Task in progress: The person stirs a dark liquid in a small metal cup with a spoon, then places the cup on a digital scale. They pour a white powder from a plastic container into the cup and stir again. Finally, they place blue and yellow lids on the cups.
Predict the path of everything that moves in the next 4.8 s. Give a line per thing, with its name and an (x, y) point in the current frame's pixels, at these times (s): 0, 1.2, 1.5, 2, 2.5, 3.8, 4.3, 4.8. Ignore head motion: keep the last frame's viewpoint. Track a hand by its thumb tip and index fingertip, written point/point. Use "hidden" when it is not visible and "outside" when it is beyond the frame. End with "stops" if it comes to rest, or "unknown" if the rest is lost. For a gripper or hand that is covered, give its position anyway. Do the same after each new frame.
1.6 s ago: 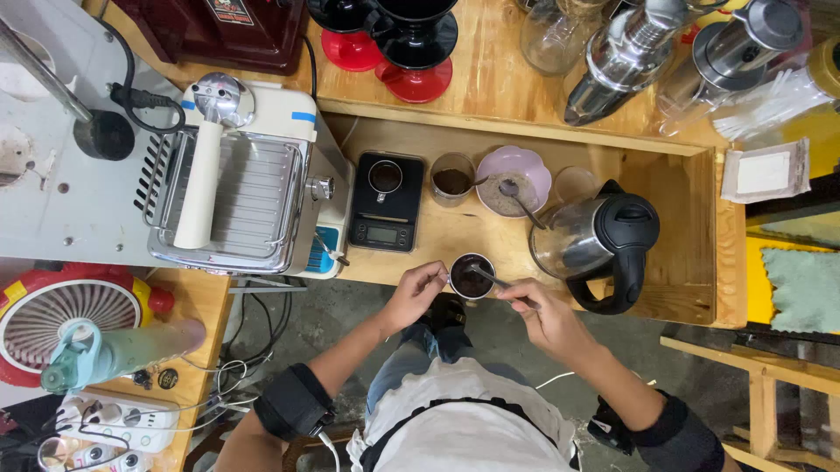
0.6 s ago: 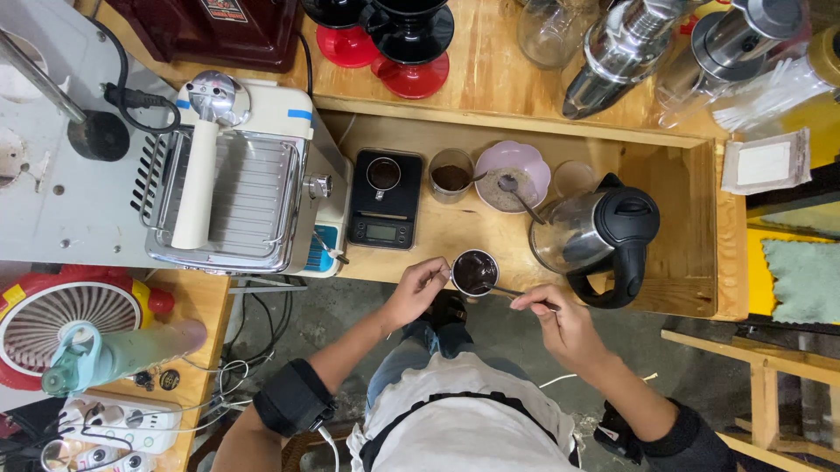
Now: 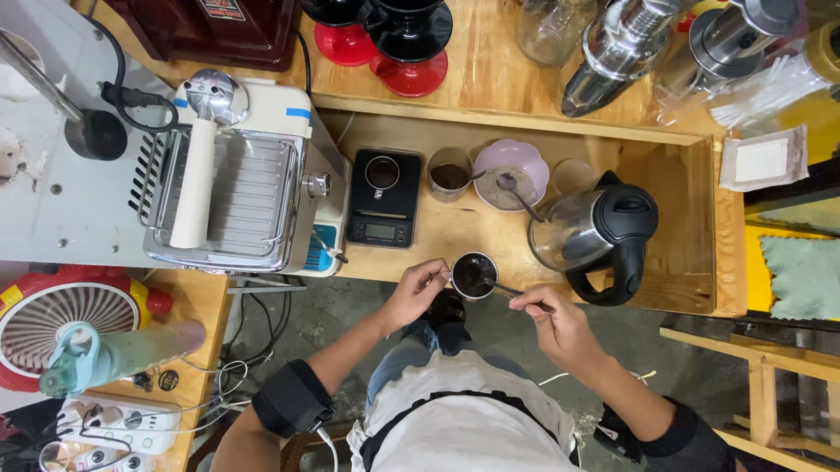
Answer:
small metal cup: (472, 275) (469, 276) (470, 275) (470, 275) (470, 275) (466, 268) (465, 260) (457, 247)
long thin metal spoon: (512, 291) (506, 286) (506, 297) (507, 289) (495, 292) (517, 269) (518, 261) (507, 244)
left hand: (446, 276)/(443, 285) (444, 276)/(440, 285) (443, 275)/(439, 284) (442, 275)/(440, 283) (444, 274)/(439, 283) (440, 269)/(438, 276) (439, 264)/(437, 270) (434, 254)/(434, 260)
right hand: (530, 305)/(522, 302) (522, 305)/(512, 297) (525, 311)/(515, 307) (517, 311)/(511, 300) (511, 315)/(502, 307) (586, 286)/(566, 284) (588, 281)/(567, 277) (570, 255)/(543, 252)

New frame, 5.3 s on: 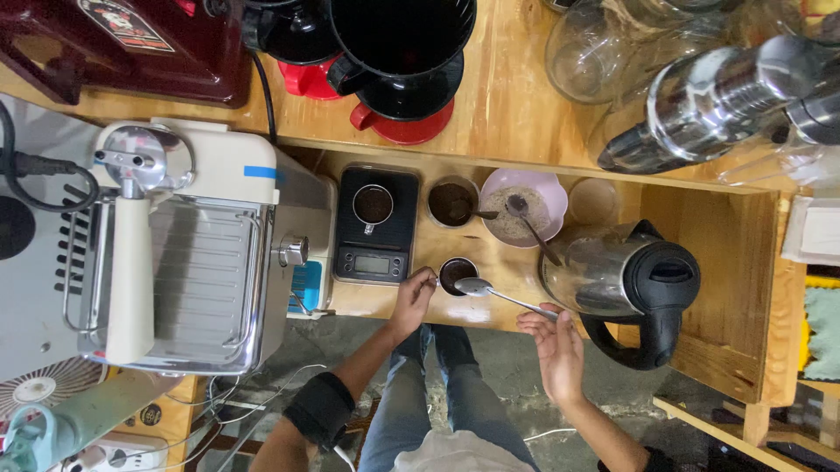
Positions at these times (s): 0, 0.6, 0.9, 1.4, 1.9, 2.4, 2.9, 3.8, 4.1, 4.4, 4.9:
small metal cup: (457, 277) (453, 259) (455, 259) (453, 259) (456, 263) (449, 270) stops
long thin metal spoon: (507, 298) (502, 280) (504, 276) (507, 274) (503, 278) (478, 295) (421, 304) (397, 288) (389, 292) (387, 292) (382, 291)
left hand: (432, 283)/(430, 289) (434, 275)/(435, 276) (437, 276)/(437, 280) (436, 281)/(439, 282) (442, 285)/(439, 278) (432, 321)/(434, 303) (386, 350)/(391, 337) (390, 327)/(391, 314) (395, 321)/(387, 298) stops
right hand: (566, 314)/(539, 307) (562, 296)/(537, 292) (565, 294)/(539, 288) (566, 295)/(542, 287) (563, 300)/(541, 292) (522, 322)/(505, 297) (463, 310)/(451, 315) (429, 293)/(429, 295) (421, 294)/(421, 293) (419, 295)/(417, 295) (426, 298)/(431, 296)

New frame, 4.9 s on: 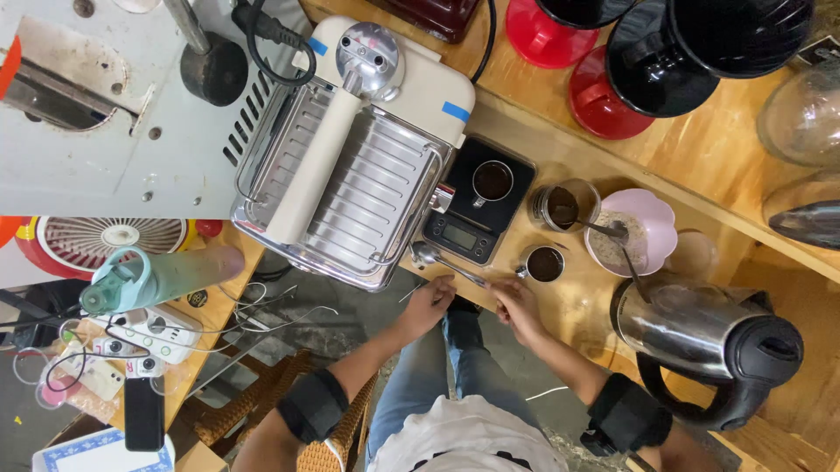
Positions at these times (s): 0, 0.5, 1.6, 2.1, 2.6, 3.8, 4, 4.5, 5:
small metal cup: (543, 264) (543, 264) (543, 264) (543, 264) (530, 277) (500, 277) (506, 265) stops
small metal cup: (492, 181) (492, 181) (498, 225) (549, 305) (564, 308) (541, 297) (550, 281) stops
long thin metal spoon: (449, 265) (430, 264) stops
steel electric kettle with black handle: (705, 337) (705, 337) (705, 337) (705, 337) (705, 337) (705, 337) (705, 337) (705, 337) (710, 360)
left hand: (450, 294)/(451, 278) (466, 267)/(466, 246) (470, 263)/(468, 235) (492, 295)/(493, 273) (502, 289)/(497, 289) (476, 292)/(475, 287) (484, 295)/(479, 285) (545, 327)/(544, 322) (593, 348)/(592, 341)
right hand: (492, 287)/(495, 288) (494, 260)/(500, 241) (492, 245)/(515, 204) (541, 326)/(572, 289) (557, 326)/(587, 295) (539, 319)/(566, 283) (542, 329)/(584, 290) (638, 396)/(657, 387) (713, 427)/(744, 426)

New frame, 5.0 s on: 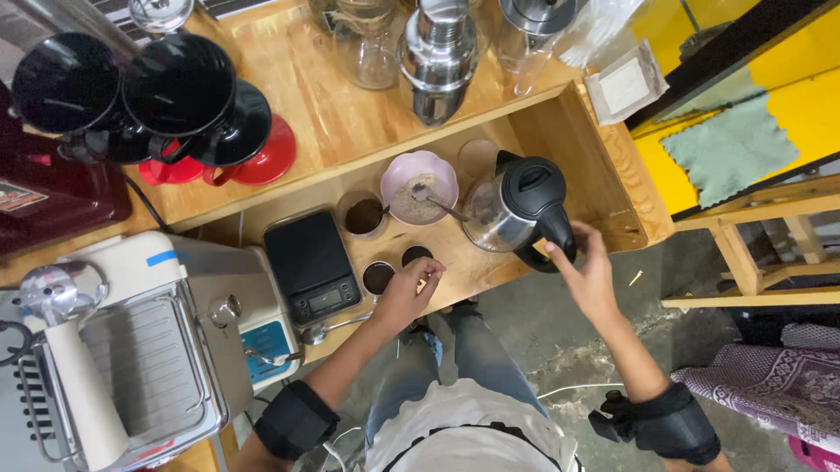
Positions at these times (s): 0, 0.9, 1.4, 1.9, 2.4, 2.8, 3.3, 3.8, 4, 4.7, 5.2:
metal tablespoon: (386, 210) (386, 210) (386, 210) (386, 210) (386, 210) (386, 210) (386, 210) (386, 210) (386, 210) (401, 211) (413, 218)
steel electric kettle with black handle: (514, 205) (538, 202) (543, 194) (539, 191) (542, 167) (535, 149) (533, 158) stops
round translucent plastic lid: (478, 157) (478, 157) (478, 157) (496, 122) (495, 160) (469, 207) (458, 231) (403, 259) (378, 265) (362, 271) (365, 270)
left hand: (440, 274)/(439, 269) (483, 179)/(486, 170) (475, 168)/(475, 168) (490, 142)/(492, 134) (493, 189)/(487, 186) (469, 236)/(464, 230) (459, 259)/(454, 254) (415, 288)/(409, 283) (388, 290)/(383, 287) (368, 293)/(365, 288) (371, 293)/(368, 287)
right hand: (550, 245)/(571, 223) (570, 252)/(575, 246) (577, 250)/(573, 245) (574, 247)/(574, 239) (568, 221)/(564, 211) (562, 195)/(559, 192) (551, 208)/(599, 185) (436, 234)/(436, 201) (405, 234)/(405, 193) (426, 228)/(409, 224) (440, 233)/(423, 228)

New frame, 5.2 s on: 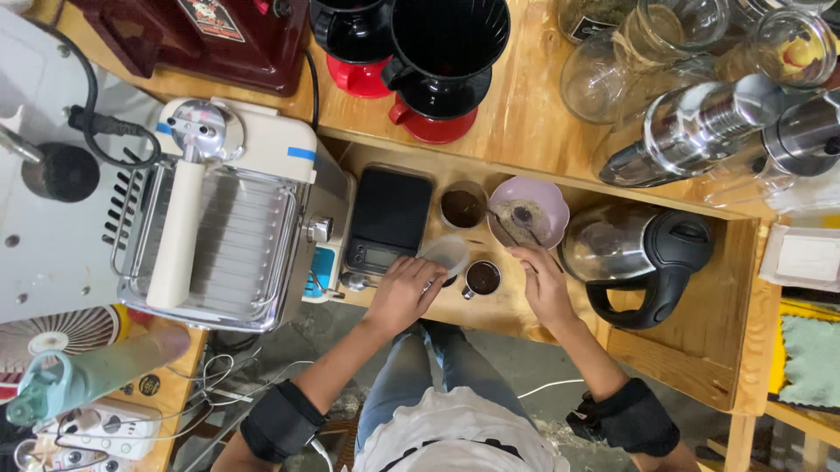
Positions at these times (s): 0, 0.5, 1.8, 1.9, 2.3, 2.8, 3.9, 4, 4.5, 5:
metal tablespoon: (507, 233) (505, 229) (430, 254) (428, 255) (420, 280) (494, 271) outside outside hidden hidden
round translucent plastic lid: (444, 257) (440, 273) (389, 370) (394, 386) (431, 406) (490, 397) (587, 223) (581, 219) (570, 211) (567, 221)
left hand: (438, 281)/(438, 275) (438, 297)/(435, 291) (377, 382)/(372, 376) (383, 385)/(378, 381) (433, 379)/(421, 379) (491, 362)/(488, 372) (610, 195)/(596, 191) (604, 191)/(591, 188) (589, 184)/(575, 186) (584, 194)/(571, 195)
right hand: (526, 263)/(515, 250) (527, 262)/(518, 246) (473, 293)/(458, 288) (466, 298)/(452, 293) (431, 340)/(422, 330) (514, 312)/(517, 284) outside outside outside (829, 86)/outside

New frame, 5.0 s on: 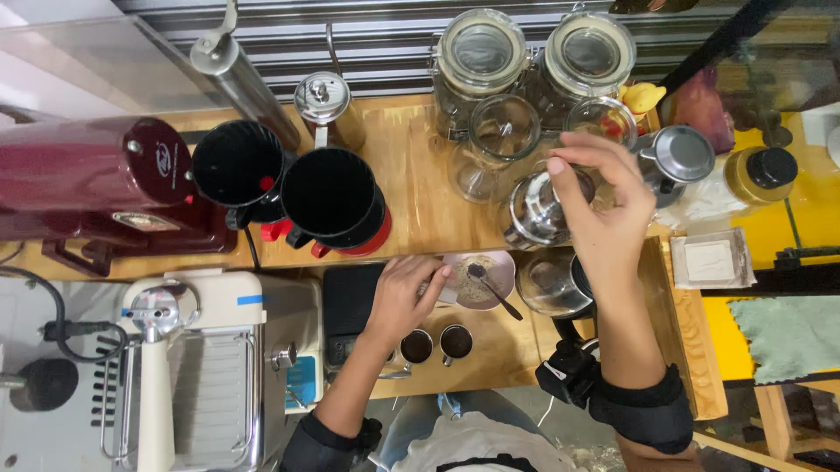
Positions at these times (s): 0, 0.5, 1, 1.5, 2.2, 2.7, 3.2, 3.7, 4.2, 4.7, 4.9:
round translucent plastic lid: (445, 294) (429, 357) (446, 364) (460, 319) (482, 308) (471, 356) (433, 420) (431, 428) (440, 426) (446, 440) (445, 439)
clear plastic jar of coffee grounds: (407, 282) (407, 282) (407, 282) (414, 284) (422, 299) (430, 362) (423, 399) (421, 402) (427, 403) stops
left hand: (446, 271)/(441, 272) (430, 336)/(426, 324) (433, 357)/(426, 335) (425, 321)/(385, 284) (436, 328)/(391, 288) (431, 410)/(411, 343) (434, 455)/(418, 380) (431, 460)/(413, 381) (440, 462)/(422, 381) (440, 470)/(427, 390) (441, 467)/(424, 390)
right hand: (554, 166)/(558, 154) (498, 333)/(511, 339) (436, 385)/(428, 339) (447, 342)/(465, 288) (478, 326)/(481, 285) (471, 386)/(472, 317) (448, 463)/(415, 379) outside/(409, 390) (430, 460)/(428, 362) outside/(422, 404) outside/(422, 405)

